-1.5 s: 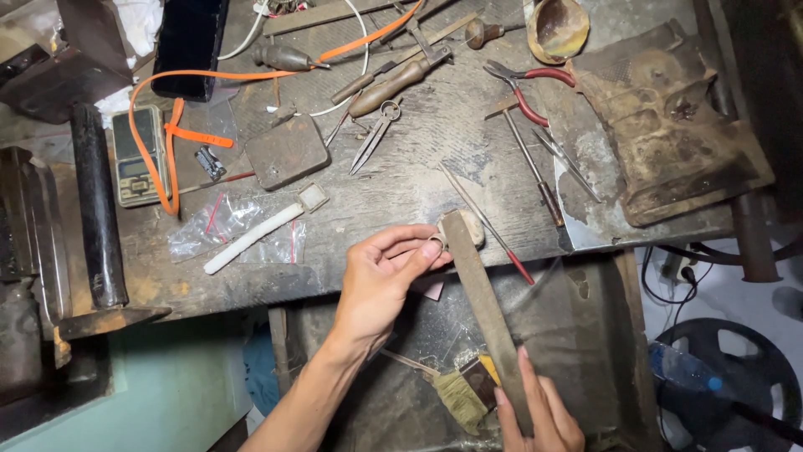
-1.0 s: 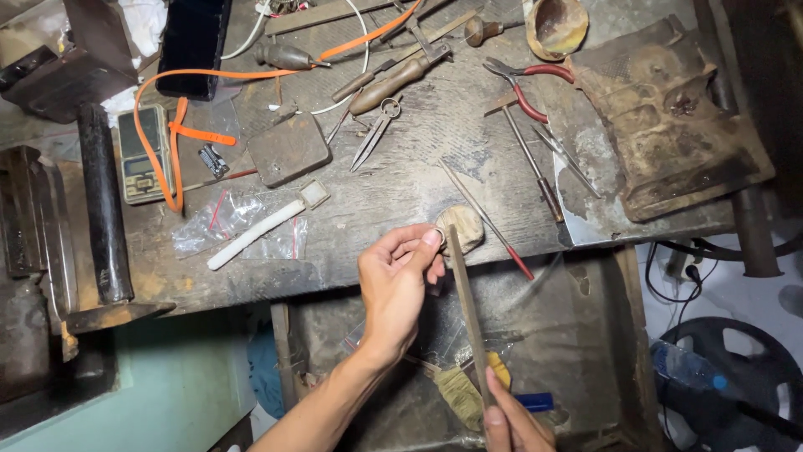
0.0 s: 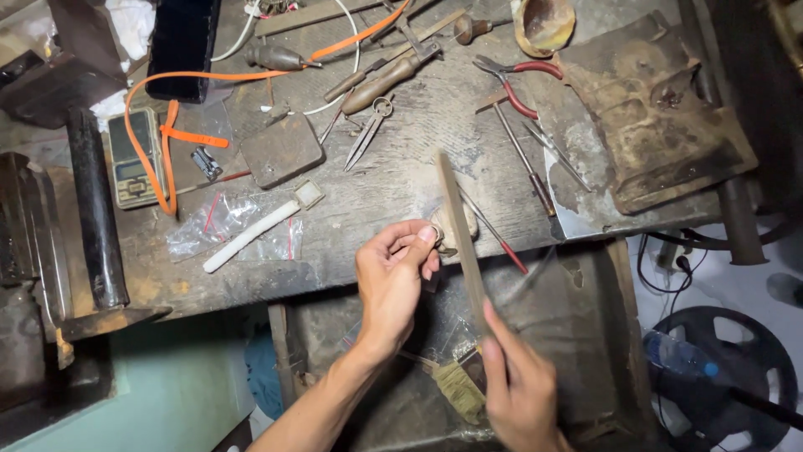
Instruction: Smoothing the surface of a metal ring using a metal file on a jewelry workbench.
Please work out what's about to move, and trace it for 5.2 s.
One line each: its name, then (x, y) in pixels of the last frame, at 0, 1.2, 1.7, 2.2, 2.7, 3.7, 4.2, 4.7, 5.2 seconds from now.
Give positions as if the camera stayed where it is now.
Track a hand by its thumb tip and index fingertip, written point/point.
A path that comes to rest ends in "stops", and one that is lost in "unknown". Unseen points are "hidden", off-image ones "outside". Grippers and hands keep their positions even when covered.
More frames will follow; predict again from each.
large flat metal file: (482, 320) (474, 336) (489, 317) (455, 250) (447, 250) (477, 346) (480, 289) (458, 258) (496, 380)
right hand: (485, 345)/(488, 309) (471, 350)/(476, 316) (491, 344)/(495, 307) (460, 281)/(458, 240) (451, 267)/(450, 229) (472, 359)/(477, 323) (482, 319)/(485, 282) (462, 292)/(463, 251) (499, 398)/(500, 365)

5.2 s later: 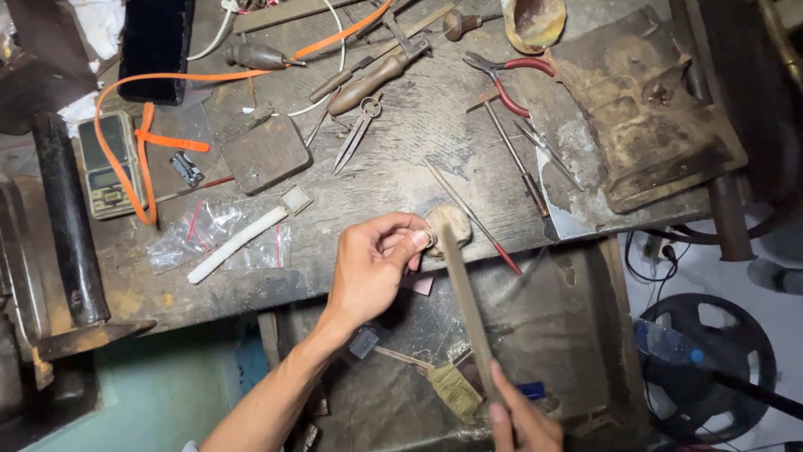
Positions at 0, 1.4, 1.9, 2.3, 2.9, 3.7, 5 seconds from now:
large flat metal file: (492, 383) (469, 298) (463, 313) (472, 292) (449, 259) (453, 267) (443, 261)
right hand: (494, 400)/(495, 368) (471, 323)/(469, 279) (464, 331)/(466, 291) (475, 322)/(476, 281) (454, 282)/(449, 240) (456, 297)/(454, 255) (444, 274)/(443, 234)

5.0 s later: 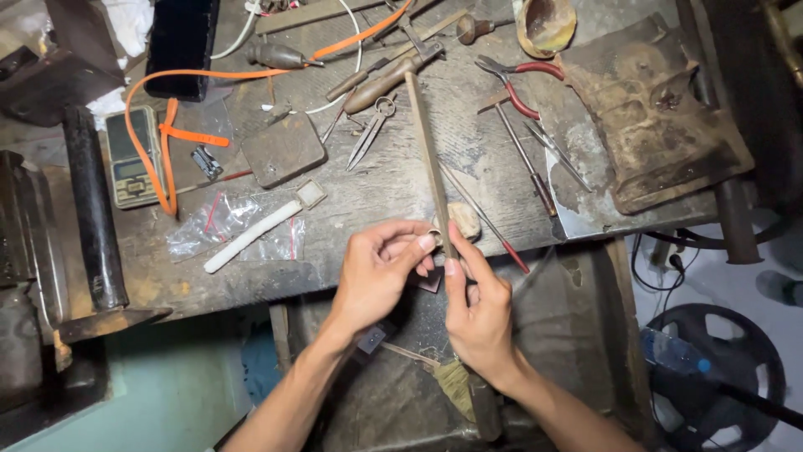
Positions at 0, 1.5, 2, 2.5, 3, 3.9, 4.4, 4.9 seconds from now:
large flat metal file: (450, 254) (455, 251) (476, 336) (483, 305) (463, 261) (458, 251) (450, 260) (480, 308)
right hand: (452, 266)/(452, 227) (460, 269)/(452, 233) (474, 352)/(480, 316) (484, 332)/(486, 294) (465, 283)/(461, 243) (462, 276)/(459, 235) (452, 274)/(453, 235) (482, 332)/(483, 293)

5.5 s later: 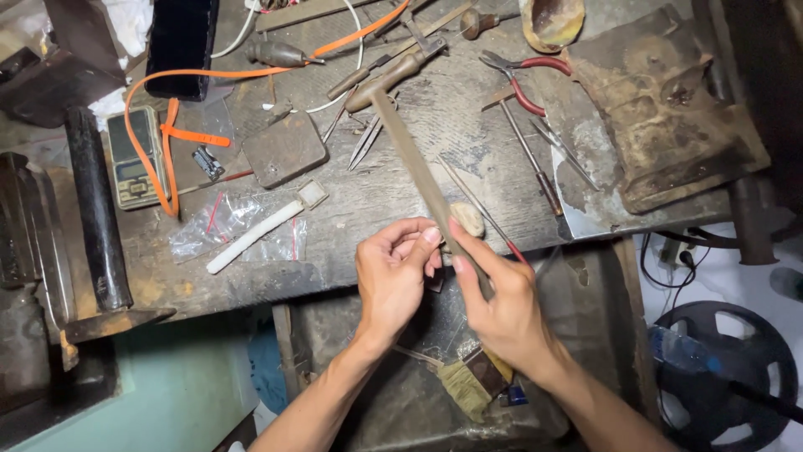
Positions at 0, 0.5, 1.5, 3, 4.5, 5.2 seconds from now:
large flat metal file: (457, 246) (489, 386) (479, 317) (452, 251) (496, 361) (484, 304)
right hand: (461, 265)/(454, 225) (491, 396)/(490, 367) (478, 337)/(482, 301) (454, 266)/(455, 227) (500, 378)/(499, 343) (484, 328)/(487, 288)

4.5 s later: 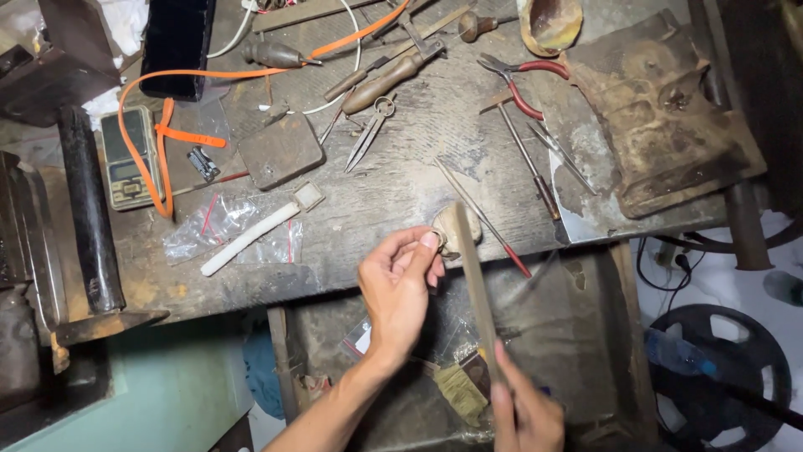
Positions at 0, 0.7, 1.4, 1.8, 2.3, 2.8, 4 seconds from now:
small metal ring: (437, 237) (439, 237) (440, 238) (438, 237) (441, 237) (440, 237) (456, 254)
large flat metal file: (494, 367) (484, 309) (464, 264) (489, 384) (484, 299) (467, 271) (509, 329)
left hand: (433, 239)/(437, 233) (436, 237)/(439, 236) (436, 236)/(441, 233) (434, 235)/(441, 232) (436, 236)/(442, 230) (438, 233)/(445, 229) (460, 274)/(452, 225)
right hand: (498, 384)/(498, 348) (483, 334)/(486, 293) (469, 282)/(463, 240) (487, 392)/(490, 362) (482, 323)/(485, 281) (469, 299)/(469, 255) (509, 309)/(547, 274)

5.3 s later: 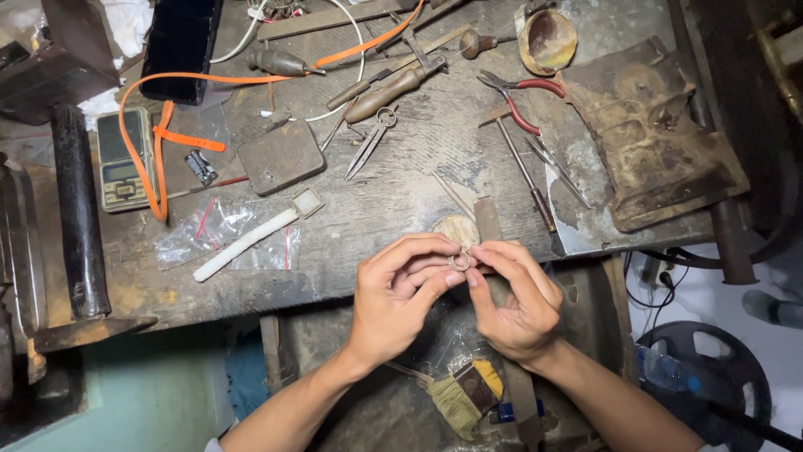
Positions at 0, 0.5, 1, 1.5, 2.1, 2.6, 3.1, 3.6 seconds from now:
small metal ring: (462, 261) (460, 262) (460, 260) (456, 265) (439, 249) (436, 247) (414, 230) (409, 225)
large flat metal file: (512, 342) (512, 342) (512, 342) (512, 342) (505, 326) (527, 363) (559, 367) (544, 387)
left hand: (456, 270)/(454, 249) (456, 271)/(456, 248) (458, 272)/(457, 248) (463, 276)/(453, 251) (447, 265)/(437, 233) (436, 258)/(435, 238) (419, 241)/(416, 219) (414, 239)/(408, 218)
right hand: (470, 262)/(474, 251) (467, 263)/(472, 258) (467, 261)/(471, 257) (469, 261)/(465, 259) (493, 329)/(538, 294) (515, 385)/(532, 373) (554, 379)/(565, 361) (488, 187)/(490, 157)

